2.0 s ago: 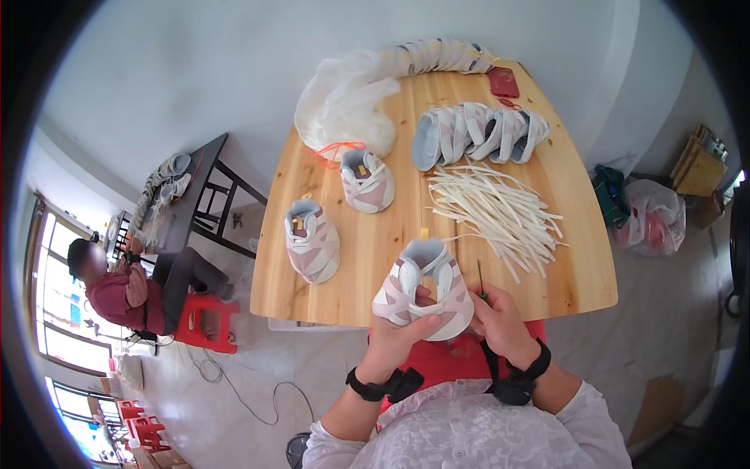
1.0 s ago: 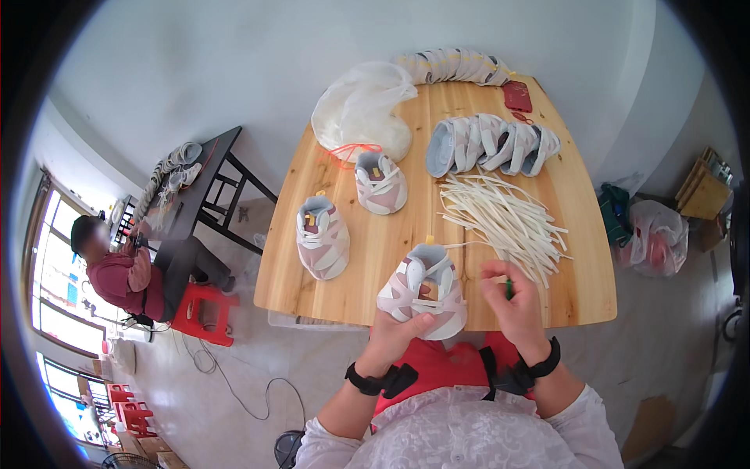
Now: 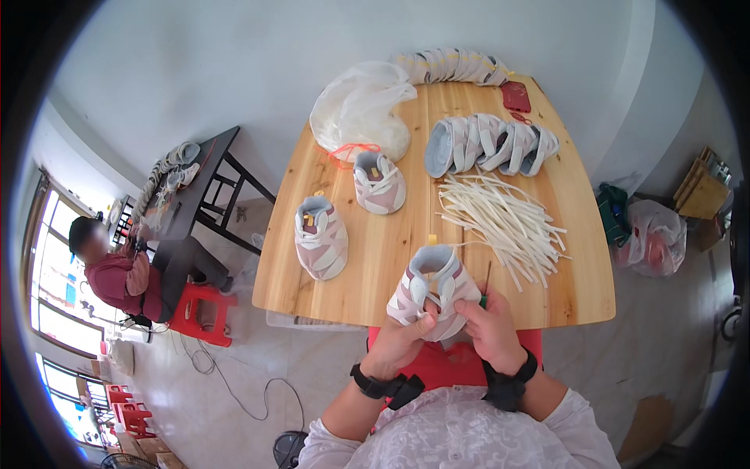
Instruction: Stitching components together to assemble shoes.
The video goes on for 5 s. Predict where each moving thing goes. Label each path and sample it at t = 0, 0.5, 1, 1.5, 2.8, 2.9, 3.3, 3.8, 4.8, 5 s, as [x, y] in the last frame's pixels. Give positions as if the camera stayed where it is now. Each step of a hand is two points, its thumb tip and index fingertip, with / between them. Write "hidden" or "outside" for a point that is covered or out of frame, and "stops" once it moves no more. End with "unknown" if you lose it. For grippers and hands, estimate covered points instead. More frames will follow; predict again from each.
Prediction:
white and pink shoe upper: [435, 291] [438, 288] [439, 284] [424, 293] [417, 290] [419, 289] [418, 288] [420, 293] [422, 299] [413, 292]
green-handled awl: [485, 295] [489, 296] [491, 291] [504, 285] [472, 286] [471, 285] [464, 275] [471, 277] [485, 287] [470, 311]
white flat shoelace: hidden hidden hidden [418, 296] [438, 291] [439, 289] [431, 277] [443, 305] [447, 292] [421, 293]
left hand: [435, 320]/[433, 305] [440, 304]/[436, 295] [435, 306]/[433, 286] [393, 286]/[409, 275] [420, 302]/[415, 280] [421, 301]/[416, 279] [421, 296]/[419, 274] [423, 310]/[422, 291] [427, 319]/[422, 290] [411, 311]/[407, 281]
right hand: [457, 300]/[457, 292] [460, 298]/[471, 296] [461, 295]/[468, 288] [470, 289]/[482, 275] [463, 297]/[468, 294] [460, 297]/[464, 294] [453, 284]/[456, 277] [456, 293]/[458, 283] [465, 293]/[467, 280] [457, 310]/[460, 298]

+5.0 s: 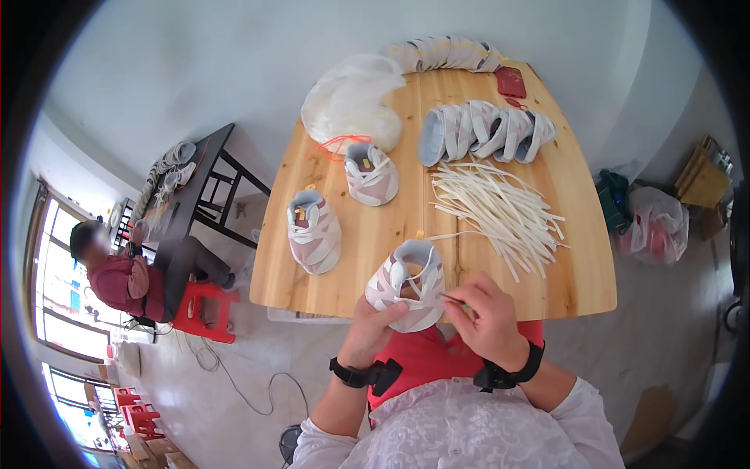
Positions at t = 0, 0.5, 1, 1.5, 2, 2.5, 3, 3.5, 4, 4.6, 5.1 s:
white and pink shoe upper: [408, 285] [416, 283] [420, 282] [413, 282] [420, 289] [414, 292] [414, 288] [416, 288] [412, 287] [419, 283] [425, 283]
green-handled awl: [465, 304] [432, 298] [439, 299] [465, 284] [449, 275] [457, 291] [465, 279] [446, 306] [462, 284] [461, 283] [452, 277]
white flat shoelace: [416, 286] [447, 277] [422, 291] [432, 286] [429, 298] [423, 301] [434, 299] [420, 299] [429, 294] [429, 295] [438, 294]
left hand: [406, 304]/[402, 274] [414, 303]/[415, 281] [414, 293]/[411, 275] [401, 293]/[403, 274] [415, 305]/[415, 286] [408, 288]/[409, 273] [404, 284]/[407, 272] [415, 292]/[418, 280] [404, 288]/[405, 272] [409, 287]/[409, 271] [443, 309]/[435, 271]
right hand: [451, 303]/[454, 290] [425, 300]/[433, 297] [429, 305]/[435, 300] [448, 288]/[452, 275] [433, 286]/[439, 274] [439, 287]/[442, 278] [442, 279]/[445, 268] [430, 309]/[436, 304] [440, 285]/[441, 269] [442, 283]/[440, 274] [450, 279]/[446, 272]

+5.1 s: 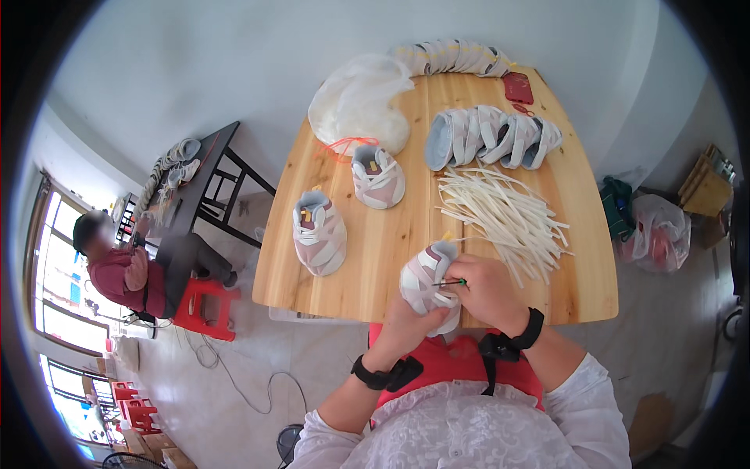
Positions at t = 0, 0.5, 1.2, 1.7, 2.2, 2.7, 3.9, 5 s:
green-handled awl: [457, 281] [460, 266] [462, 283] [459, 275] [476, 287] [471, 281] [460, 284] [470, 294]
left hand: [447, 313]/[439, 275] [444, 310]/[433, 278] [439, 309]/[432, 276] [446, 309]/[436, 276] [434, 305]/[421, 268] [417, 285]/[420, 273] [425, 296]/[425, 283] [422, 296]/[424, 285]
right hand: [455, 283]/[451, 277] [459, 267]/[453, 254] [448, 296]/[447, 283] [447, 284]/[447, 275] [448, 288]/[446, 285] [443, 284]/[445, 286] [438, 296]/[446, 296] [462, 303]/[469, 289]

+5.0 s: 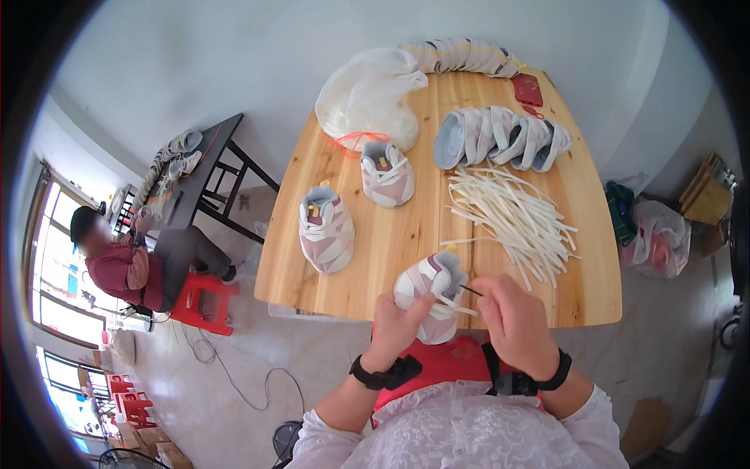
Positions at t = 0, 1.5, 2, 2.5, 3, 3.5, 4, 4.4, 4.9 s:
white and pink shoe upper: [429, 297] [431, 291] [430, 287] [430, 288] [431, 283] [432, 290] [434, 291] [430, 285] [423, 281]
green-handled awl: [480, 294] [462, 296] [444, 293] [441, 291] [448, 285] [468, 272] [460, 273] [471, 271] [474, 277]
white flat shoelace: [452, 305] [440, 300] hidden hidden hidden [448, 296] [446, 295] [442, 288] [436, 287]
left hand: [430, 296]/[431, 284] [430, 291]/[431, 275] [430, 290]/[433, 274] [428, 290]/[431, 271] [428, 281]/[428, 267] [431, 285]/[434, 269] [434, 288]/[437, 270] [431, 285]/[435, 271] [416, 275]/[420, 260]
right hand: [471, 303]/[479, 290] [454, 299]/[457, 299] [446, 296]/[451, 297] [443, 292]/[450, 294] [455, 290]/[461, 290] [451, 284]/[451, 267] [446, 289]/[448, 276] [460, 274]/[463, 268] [458, 283]/[459, 269]

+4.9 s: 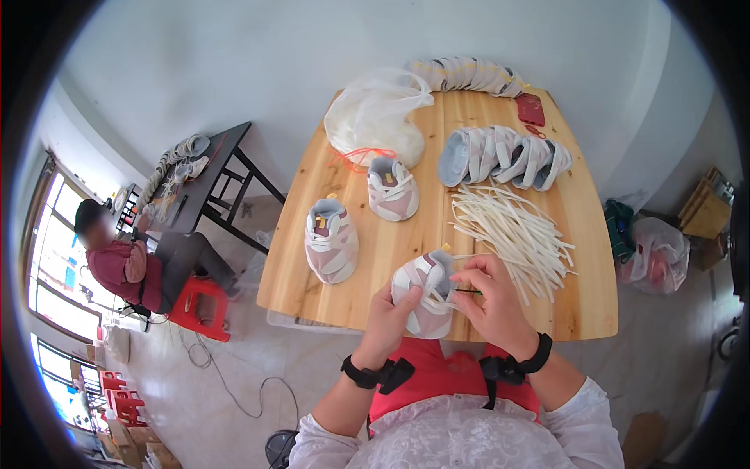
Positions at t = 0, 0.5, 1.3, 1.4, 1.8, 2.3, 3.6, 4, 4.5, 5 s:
green-handled awl: [475, 292] [476, 296] [459, 297] [445, 298] [443, 293] [446, 290] [463, 296] [454, 293] [459, 285] [455, 300]
white flat shoelace: [437, 300] [435, 297] [427, 300] [424, 300] [424, 302] [426, 299] [422, 299] [423, 298] [421, 300] [409, 302]
left hand: [418, 289]/[422, 274] [423, 315]/[414, 283] [416, 305]/[411, 278] [418, 305]/[417, 282] [421, 307]/[422, 286] [418, 299]/[418, 281] [404, 303]/[403, 273] [426, 302]/[421, 286] [422, 304]/[423, 298] [422, 301]/[421, 295]
right hand: [458, 297]/[460, 283] [454, 302]/[458, 291] [446, 300]/[445, 290] [440, 301]/[439, 294] [436, 300]/[438, 297] [445, 298]/[449, 295] [441, 300]/[441, 292] [433, 295]/[443, 282] [433, 301]/[456, 288] [456, 305]/[458, 299]

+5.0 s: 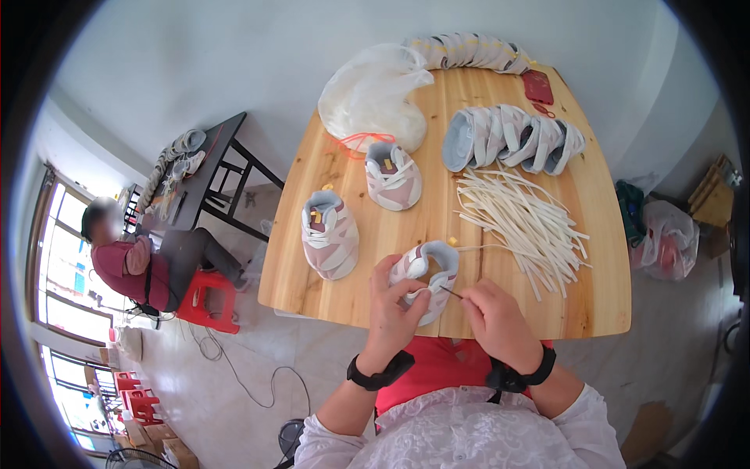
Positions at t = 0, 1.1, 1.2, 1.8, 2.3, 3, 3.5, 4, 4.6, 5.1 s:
white and pink shoe upper: [425, 281] [434, 276] [434, 277] [440, 275] [443, 277] [441, 274] [447, 283] [451, 296] [450, 304] [462, 299]
green-handled awl: [462, 297] [449, 296] [448, 295] hidden hidden hidden [474, 277] [465, 302] [461, 311] [475, 290]
white flat shoelace: [414, 297] [431, 288] [432, 289] hidden hidden hidden hidden hidden hidden [459, 312]
left hand: [428, 295]/[426, 289] [436, 294]/[428, 286] [436, 295]/[429, 286] [434, 291]/[428, 285] [431, 293]/[432, 286] [433, 298]/[434, 293] [439, 303]/[439, 291] [438, 297]/[453, 286] [441, 303]/[442, 294] [430, 299]/[446, 286]
right hand: [463, 302]/[465, 295] [455, 307]/[459, 306] [455, 307]/[458, 305] [451, 307]/[452, 303] [451, 306]/[452, 303] [446, 298]/[448, 295] [473, 286]/[476, 272] [466, 307]/[464, 297] [463, 316]/[461, 308] [478, 296]/[471, 288]

